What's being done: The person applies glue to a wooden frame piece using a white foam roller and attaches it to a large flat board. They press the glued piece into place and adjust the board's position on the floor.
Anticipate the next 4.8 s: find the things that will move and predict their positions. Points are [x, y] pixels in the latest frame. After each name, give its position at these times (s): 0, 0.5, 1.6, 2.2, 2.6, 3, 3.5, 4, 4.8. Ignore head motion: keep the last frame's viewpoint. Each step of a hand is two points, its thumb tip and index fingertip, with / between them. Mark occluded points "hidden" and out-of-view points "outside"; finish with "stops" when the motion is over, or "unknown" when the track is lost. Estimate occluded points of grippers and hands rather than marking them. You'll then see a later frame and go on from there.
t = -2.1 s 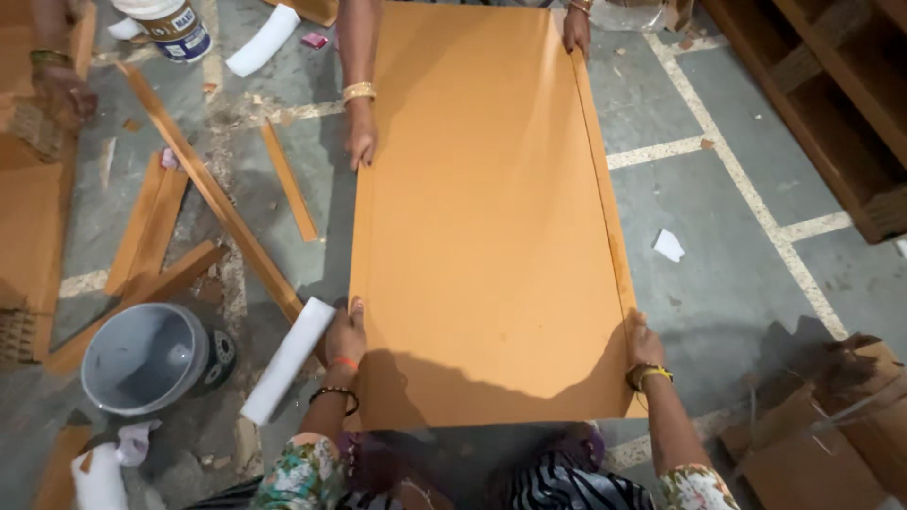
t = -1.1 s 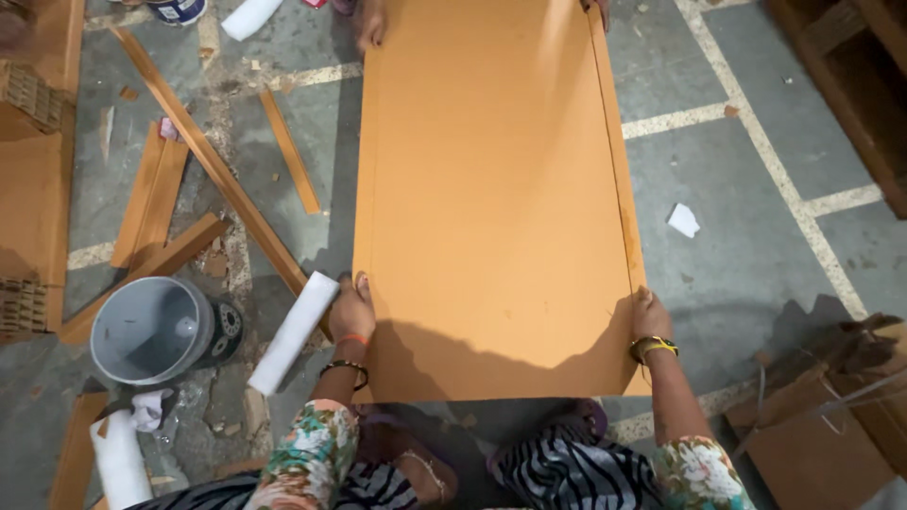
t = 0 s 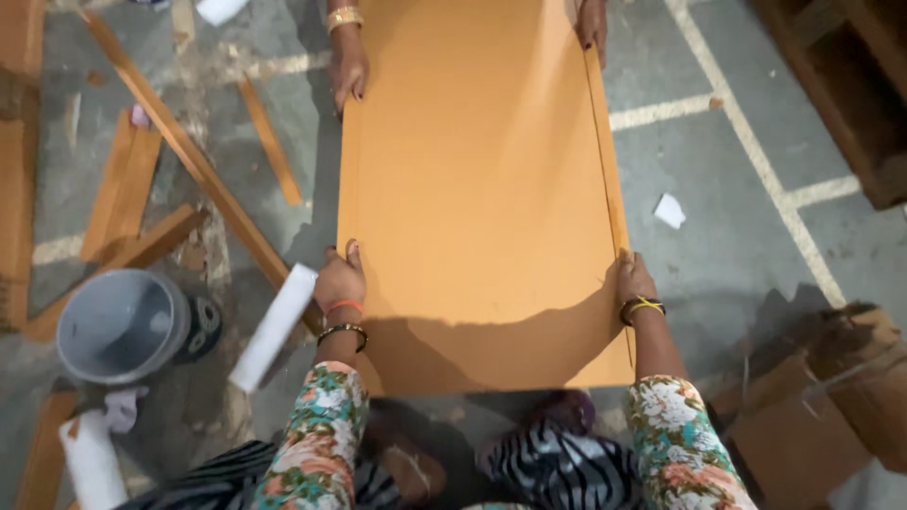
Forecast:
large flat orange-brown board: [479, 156] [478, 137] [488, 147] [480, 152] [482, 151] [494, 157] [491, 168] [477, 149] [465, 128]
left hand: [353, 245]/[337, 258] [339, 275]/[330, 292] [359, 271]/[339, 277] [354, 225]/[342, 238] [361, 251]/[345, 260] [363, 301]/[347, 316] [342, 302]/[322, 316] [343, 281]/[324, 289] [339, 142]/[319, 154]
right hand: [628, 254]/[625, 259] [632, 283]/[628, 287] [631, 274]/[642, 268] [630, 244]/[625, 263] [625, 252]/[628, 260] [638, 300]/[635, 301] [632, 303]/[637, 322] [626, 289]/[624, 290] [594, 165]/[597, 169]

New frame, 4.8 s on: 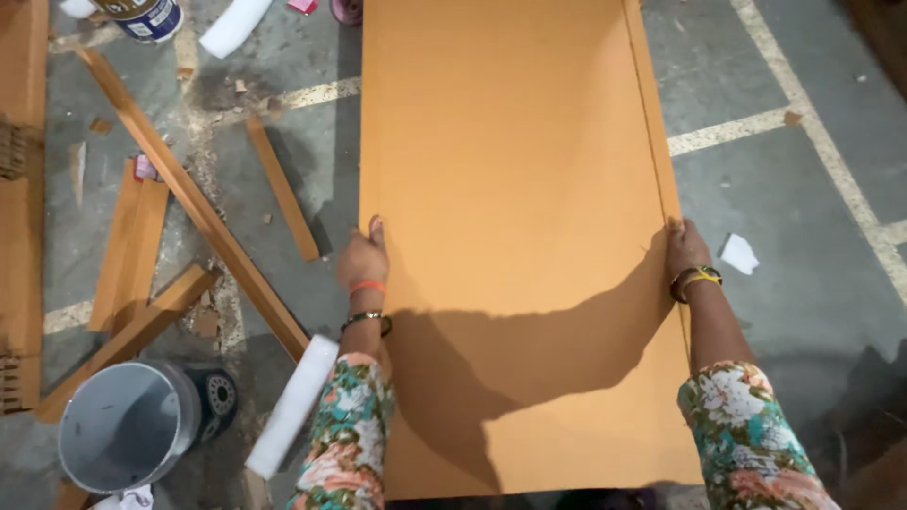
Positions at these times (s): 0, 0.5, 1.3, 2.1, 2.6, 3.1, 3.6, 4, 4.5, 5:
large flat orange-brown board: [517, 191] [509, 195] [507, 192] [504, 198] [513, 207] [536, 203] [538, 188] [537, 189] [534, 200] [531, 242]
left hand: [378, 222]/[357, 233] [368, 202]/[356, 224] [366, 200]/[354, 223] [365, 195]/[349, 211] [373, 217]/[358, 230] [400, 322]/[383, 332] [398, 346]/[387, 364] [402, 349]/[393, 367] [397, 397]/[387, 389] [329, 433]/[376, 394]
right hand: [676, 221]/[676, 222] [668, 204]/[666, 220] [665, 199]/[662, 217] [662, 192]/[662, 204] [666, 207]/[671, 215] [707, 304]/[721, 307] [726, 328]/[724, 346] [728, 330]/[723, 339] [733, 373]/[729, 352] [726, 399]/[726, 389]

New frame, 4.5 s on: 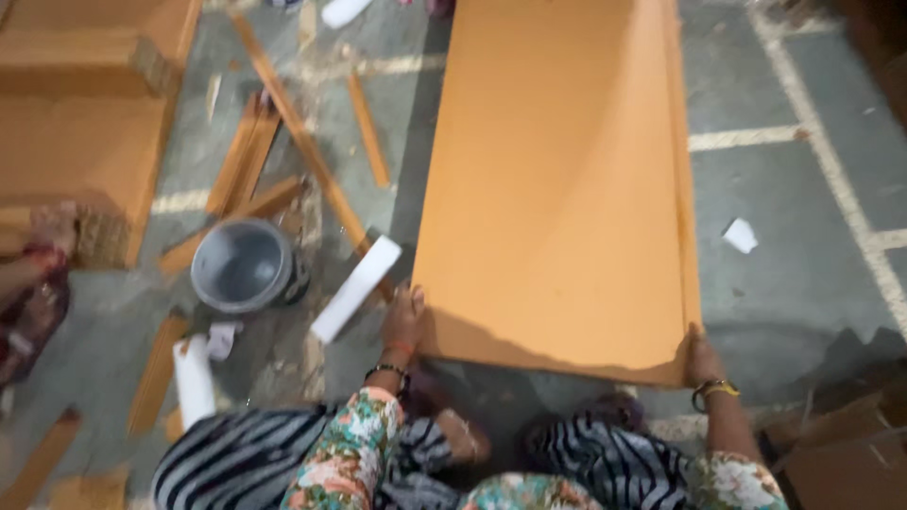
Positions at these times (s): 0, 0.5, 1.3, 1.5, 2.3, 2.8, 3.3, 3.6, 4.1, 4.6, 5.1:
large flat orange-brown board: [560, 156] [552, 184] [555, 182] [556, 178] [549, 180] [546, 192] [532, 176] [534, 181] [545, 178] [535, 180] [523, 204]
left hand: [421, 293]/[412, 290] [364, 306]/[403, 292] [362, 303]/[401, 291] [365, 301]/[401, 291] [370, 304]/[402, 299] [410, 306]/[415, 296] [399, 293]/[391, 291] [406, 298]/[397, 296] [417, 262]/[404, 277] [416, 242]/[400, 263] [386, 301]/[393, 303]
right hand: [683, 307]/[687, 305] [675, 326]/[678, 327] [692, 325]/[689, 334] [697, 327]/[689, 339] [685, 317]/[678, 335] [687, 346]/[673, 345] [679, 341]/[667, 364] [673, 333]/[672, 344] [680, 302]/[680, 311] [682, 297]/[679, 311] [680, 339]/[673, 345]

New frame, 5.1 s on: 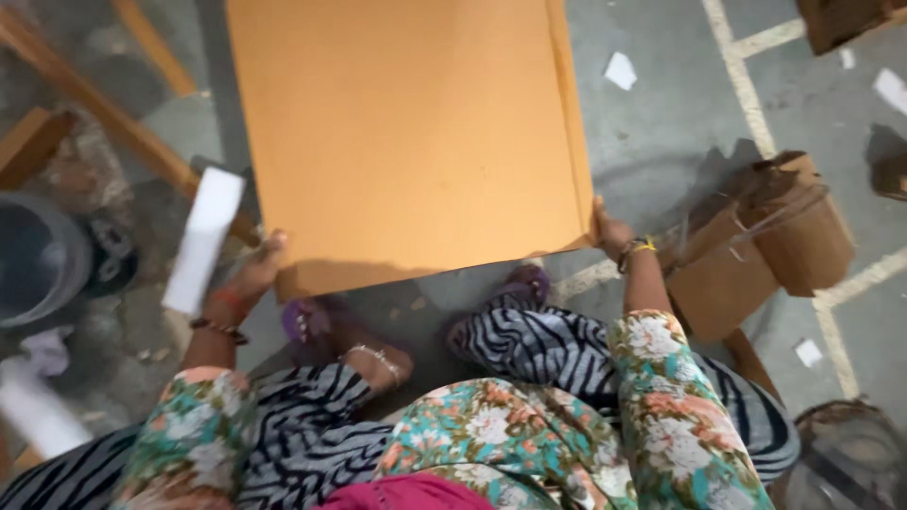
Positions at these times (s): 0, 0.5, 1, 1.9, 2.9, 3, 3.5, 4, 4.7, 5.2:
large flat orange-brown board: [404, 78] [431, 74] [405, 15] [426, 52] [405, 44] [405, 42] [420, 32] [451, 56] outside outside
left hand: [281, 236]/[292, 234] [317, 234]/[313, 229] [284, 189]/[268, 181] [306, 197]/[292, 211] [241, 32]/[238, 64] [240, 27]/[239, 64] [281, 138]/[270, 157] [322, 222]/[308, 232] [205, 75]/[195, 101] [223, 24]/[224, 55]
right hand: [590, 189]/[584, 195] [603, 187]/[604, 188] [583, 167]/[592, 159] [591, 160]/[598, 168] [572, 62]/[570, 76] [573, 62]/[570, 81] [569, 102]/[582, 110] [598, 196]/[610, 209] [522, 22]/[543, 26] [559, 7]/[558, 36]

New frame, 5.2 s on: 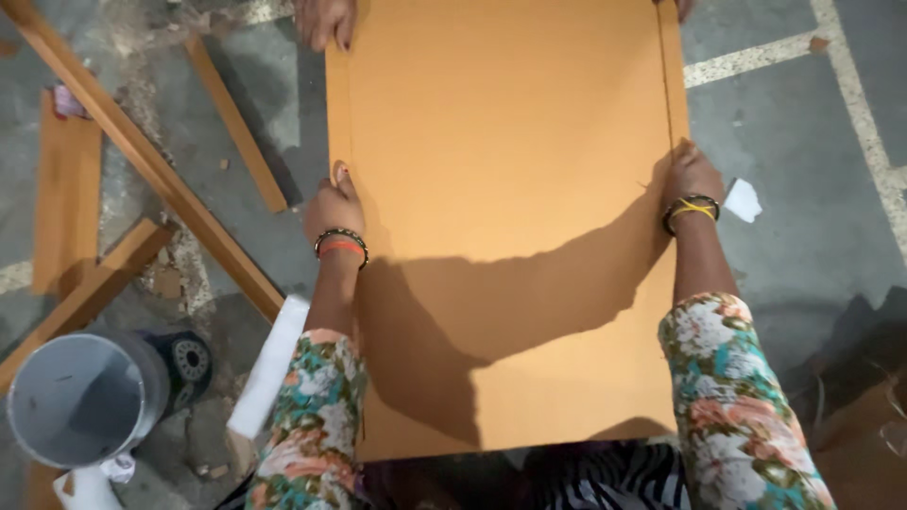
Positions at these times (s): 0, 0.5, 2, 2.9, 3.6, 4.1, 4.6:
large flat orange-brown board: [507, 142] [522, 178] [512, 181] [528, 230] [557, 272] stops
left hand: [339, 172]/[335, 193] [368, 328]/[358, 334] [359, 251]/[348, 252] [385, 385]/[348, 363] [432, 383]/[426, 382] [454, 369]/[433, 376] [443, 382]/[417, 394]
right hand: [689, 143]/[683, 166] [703, 299]/[710, 302] [677, 241]/[690, 237] [573, 398]/[615, 357] outside outside outside

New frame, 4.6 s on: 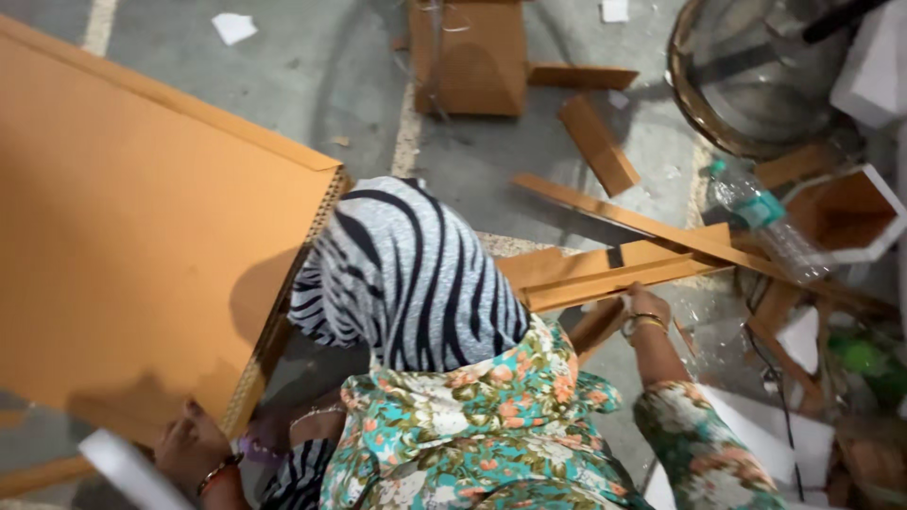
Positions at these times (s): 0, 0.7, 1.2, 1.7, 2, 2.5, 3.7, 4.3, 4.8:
mitred orange-brown frame piece: [616, 272] outside [203, 407] outside [173, 439] [178, 418] [215, 376] [278, 334] [235, 395]
left hand: [189, 398]/[195, 421] [198, 397]/[210, 393] [304, 470]/[265, 456] [311, 408]/[276, 399] [281, 404]/[238, 385] [274, 405]/[239, 386] [268, 407]/[238, 392] [208, 462]/[163, 462] [268, 470]/[252, 476]
right hand: [635, 276]/[627, 287] outside [330, 271]/[320, 280] [369, 301]/[317, 279] [332, 251]/[294, 252] [328, 248]/[307, 242] [374, 173]/[380, 153] [370, 180]/[376, 146] [373, 171]/[383, 142]

